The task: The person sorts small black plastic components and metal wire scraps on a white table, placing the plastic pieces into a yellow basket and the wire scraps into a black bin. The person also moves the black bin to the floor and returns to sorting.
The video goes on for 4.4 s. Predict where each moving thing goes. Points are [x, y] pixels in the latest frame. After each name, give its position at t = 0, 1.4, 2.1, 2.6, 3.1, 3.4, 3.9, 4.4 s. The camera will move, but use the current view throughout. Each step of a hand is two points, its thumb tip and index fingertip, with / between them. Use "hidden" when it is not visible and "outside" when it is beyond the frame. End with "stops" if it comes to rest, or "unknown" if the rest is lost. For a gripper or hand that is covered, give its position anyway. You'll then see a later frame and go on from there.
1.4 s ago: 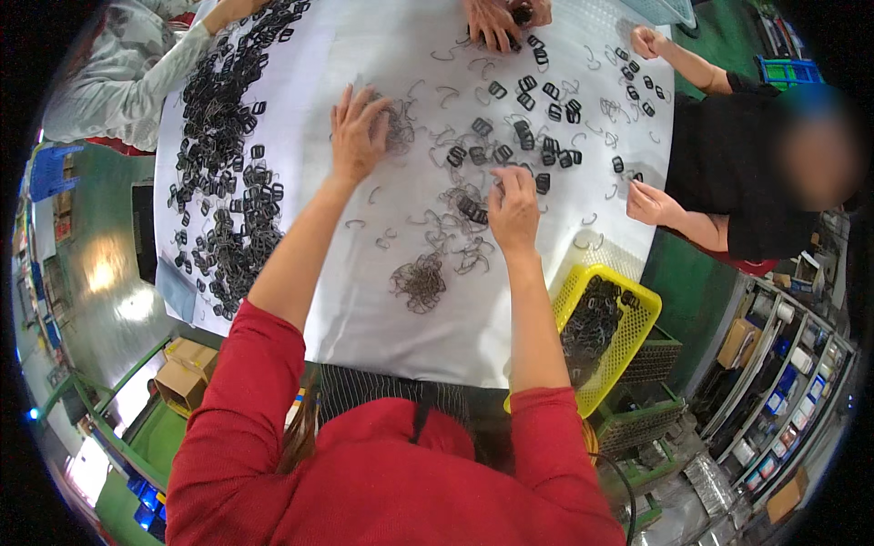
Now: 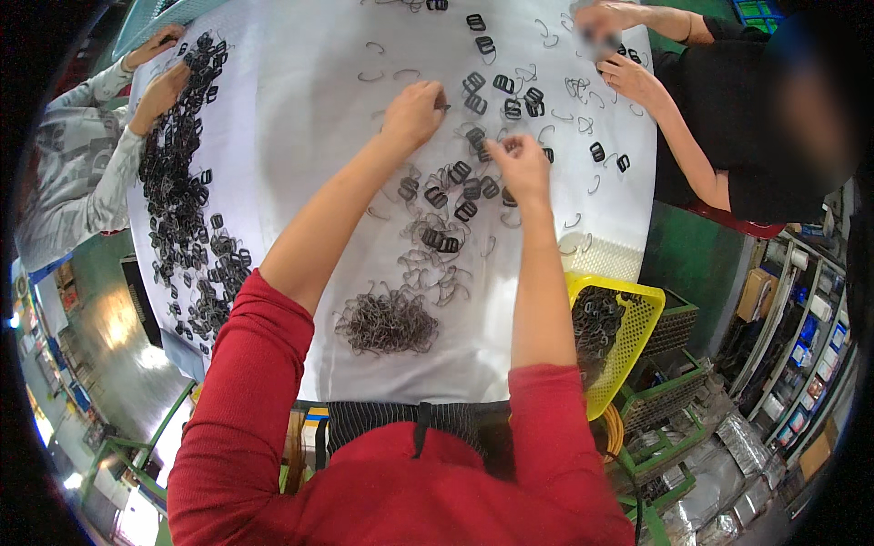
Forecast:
handful of black plastic buckles: [441, 102] [408, 182] [362, 171] hidden hidden hidden [388, 232] hidden
handful of black plastic buckles: [489, 145] [490, 181] [474, 221] [412, 182] [491, 218] [616, 331] hidden hidden
left hand: [442, 114]/[440, 96] [420, 161]/[421, 163] [390, 174]/[378, 179] [358, 198]/[359, 178] [418, 218]/[415, 218] [436, 235]/[432, 220] [396, 206]/[403, 210] [594, 338]/[592, 314]
right hand: [491, 151]/[501, 147] [486, 186]/[496, 184] [476, 220]/[484, 207] [417, 184]/[426, 172] [498, 219]/[510, 216] [602, 323]/[607, 319] [454, 252]/[465, 247] [606, 362]/[621, 360]

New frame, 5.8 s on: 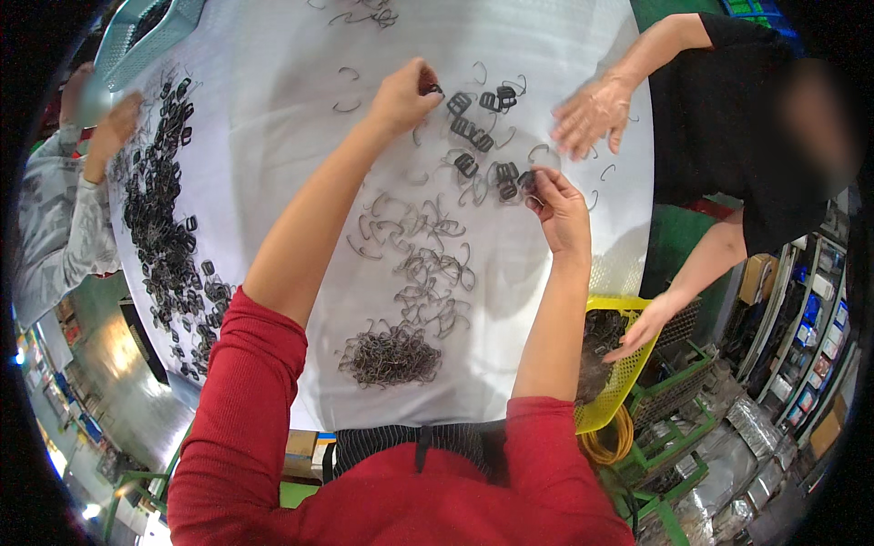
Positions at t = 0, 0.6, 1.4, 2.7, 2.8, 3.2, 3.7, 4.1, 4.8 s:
handful of black plastic buckles: [433, 91] [448, 130] [470, 194] [583, 345] [590, 356] hidden hidden hidden hidden
handful of black plastic buckles: [529, 182] [522, 196] [493, 194] [593, 338] [609, 367] hidden hidden hidden hidden
black plastic buckle: hidden hidden hidden [439, 298] [439, 298] [440, 288] hidden hidden [586, 424]
left hand: [439, 94]/[433, 83] [498, 176]/[484, 165] [471, 199]/[455, 194] [507, 316]/[516, 300] [582, 368]/[587, 342] [415, 333]/[414, 318] [330, 413]/[326, 406] [285, 434]/[285, 428] [275, 430]/[276, 422]
right hand: [543, 173]/[533, 170] [512, 194]/[533, 187] [494, 195]/[505, 200] [593, 328]/[588, 322] [616, 352]/[614, 347] [461, 282]/[470, 271] [451, 256]/[461, 236] [451, 284]/[456, 281] [609, 388]/[621, 378]

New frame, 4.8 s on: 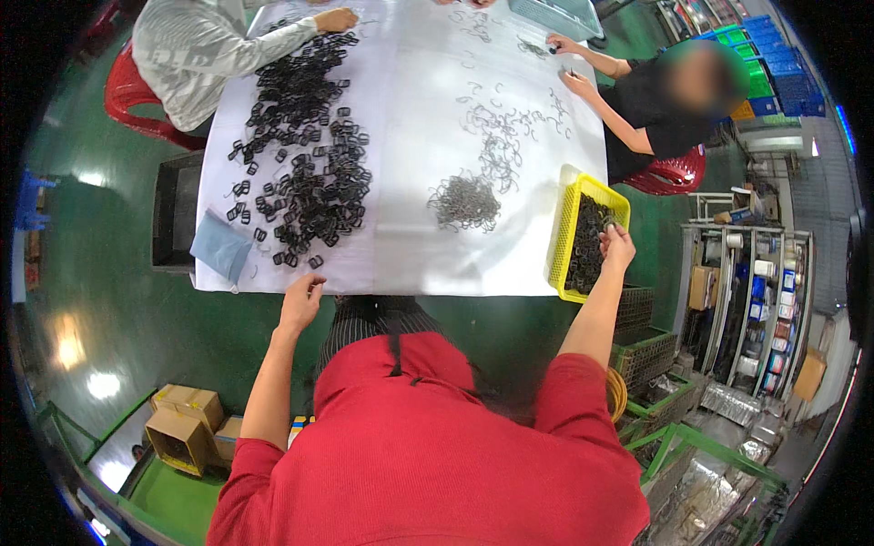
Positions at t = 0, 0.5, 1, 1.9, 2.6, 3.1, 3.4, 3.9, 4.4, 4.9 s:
empty black plastic bin: [178, 212] [178, 212] [178, 212] [103, 291] [109, 236] [155, 232] [171, 219] [206, 214] [204, 221] [178, 211]
black bin with wire scraps: hidden hidden hidden [177, 222] [170, 241] [183, 321] [199, 372] [209, 388] [205, 383] [216, 400]
left hand: [318, 286]/[320, 280] [293, 281]/[295, 273] [143, 304]/[146, 300] [120, 336]/[120, 332] [105, 279]/[105, 275] [139, 250]/[142, 240] [156, 240]/[160, 230] [191, 236]/[194, 227] [191, 240]/[194, 230] [174, 227]/[164, 209]
right hand: [609, 226]/[614, 224] [470, 180]/[473, 168] [184, 271]/[197, 295] [141, 320]/[151, 315] [199, 304]/[203, 305] [214, 402]/[219, 401] [235, 455]/[240, 453] [225, 462]/[232, 459] [218, 455]/[225, 452] [233, 455]/[236, 455]

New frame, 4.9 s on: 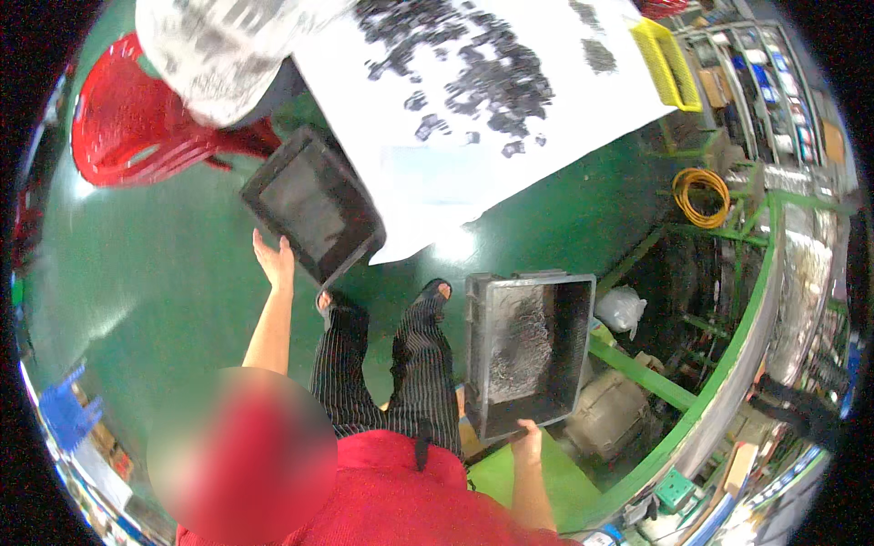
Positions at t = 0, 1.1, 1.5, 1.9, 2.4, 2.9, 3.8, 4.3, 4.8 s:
black bin with wire scraps: [529, 352] [608, 188] [623, 178] [612, 176] [611, 178] [607, 178] [597, 178] [622, 190] [657, 223]
pile of wire scraps: [598, 56] [598, 56] [598, 56] [588, 76] [588, 96] [585, 111] [581, 178] hidden hidden
left hand: [286, 237]/[256, 229] [554, 42]/[541, 28] [575, 23]/[573, 16] [616, 81]/[618, 80] [598, 55]/[596, 49] [600, 82]/[597, 76] [609, 86]/[608, 74] [629, 168]/[633, 153] [394, 202]/[371, 189]
right hand: [521, 419]/[521, 417] [574, 224]/[568, 227] [590, 219]/[585, 219] [575, 211]/[570, 209] [571, 204]/[565, 202] [563, 194]/[556, 194] [562, 198]/[559, 199] [598, 230]/[593, 225] [638, 276]/[632, 274]

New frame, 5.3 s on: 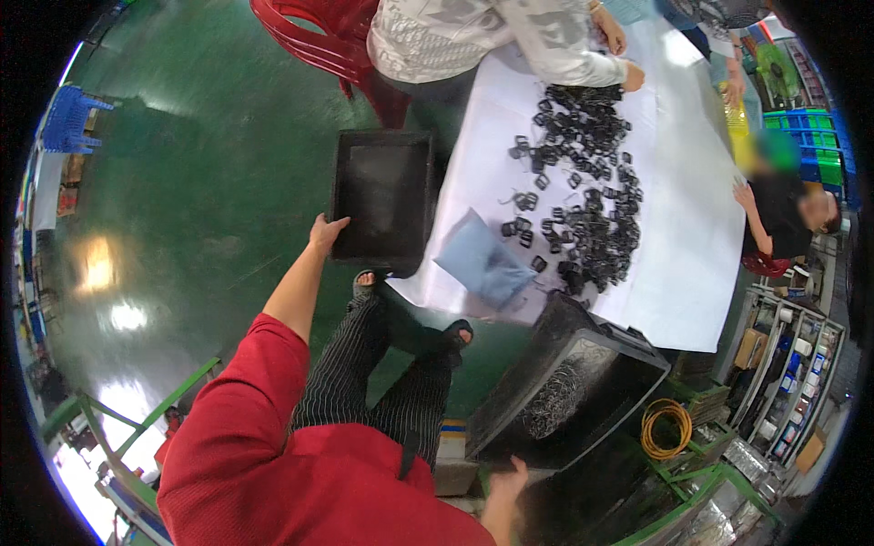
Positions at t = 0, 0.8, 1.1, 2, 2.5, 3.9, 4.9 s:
empty black plastic bin: [384, 199] [227, 205] [192, 276] [252, 274] [270, 220] [285, 223] [285, 223]
black bin with wire scraps: [567, 389] [328, 271] [349, 204] [402, 191] [402, 191] [402, 191] [402, 200]
left hand: [346, 220]/[321, 213] [218, 264]/[215, 261] [193, 322]/[190, 319] [254, 313]/[256, 315] [279, 243]/[282, 242] [348, 202]/[354, 198] [333, 212]/[345, 212]
right hand: [514, 458]/[516, 449] [382, 370]/[389, 356] [358, 283]/[361, 284] [392, 314]/[395, 303] [480, 281]/[480, 279] [487, 238]/[495, 232] [485, 272]/[489, 266]

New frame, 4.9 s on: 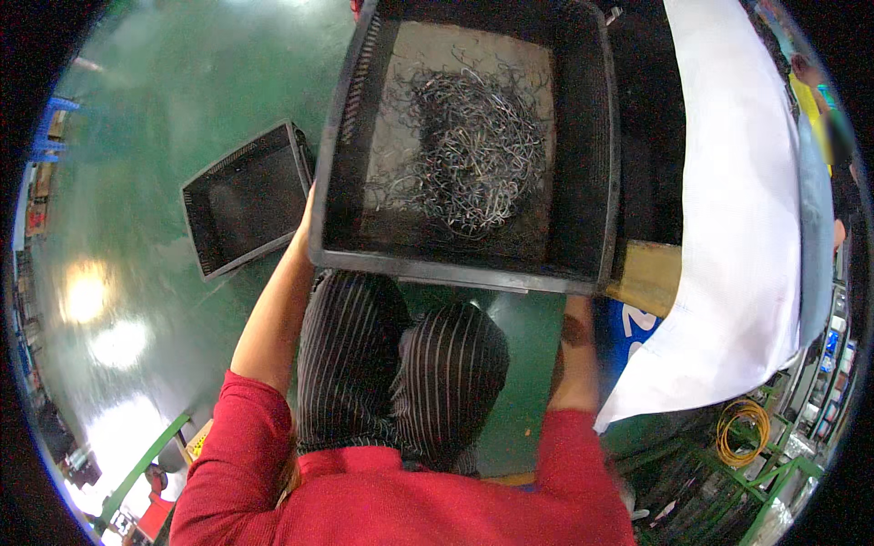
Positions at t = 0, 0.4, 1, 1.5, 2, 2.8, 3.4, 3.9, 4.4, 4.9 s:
empty black plastic bin: [247, 199] [247, 199] [247, 199] [241, 171] [275, 85] [530, 102] [553, 68] [531, 87] outside outside
black bin with wire scraps: [467, 143] [498, 122] [514, 115] [514, 115] [514, 115] [514, 115] [514, 115] hidden hidden hidden
light blue cloth pouch: [815, 239] [815, 239] [815, 239] [815, 239] [815, 239] [815, 239] [815, 239] [815, 239] [807, 225] [784, 236]
left hand: [335, 172]/[355, 174] [373, 133]/[401, 134] [276, 205]/[252, 204] [226, 220]/[227, 219] [109, 58]/[135, 32] outside [426, 50]/[434, 41] [392, 89]/[421, 87] [268, 22]/outside [762, 144]/[761, 103]
right hand: [586, 268]/[588, 259] [502, 281]/[509, 252] [518, 247]/[507, 236] [595, 375]/[592, 369] [688, 336]/[687, 284] [620, 220]/[605, 241] [629, 224]/[606, 240] [525, 257]/[544, 254] [820, 270]/[842, 223] [743, 306]/[775, 308]

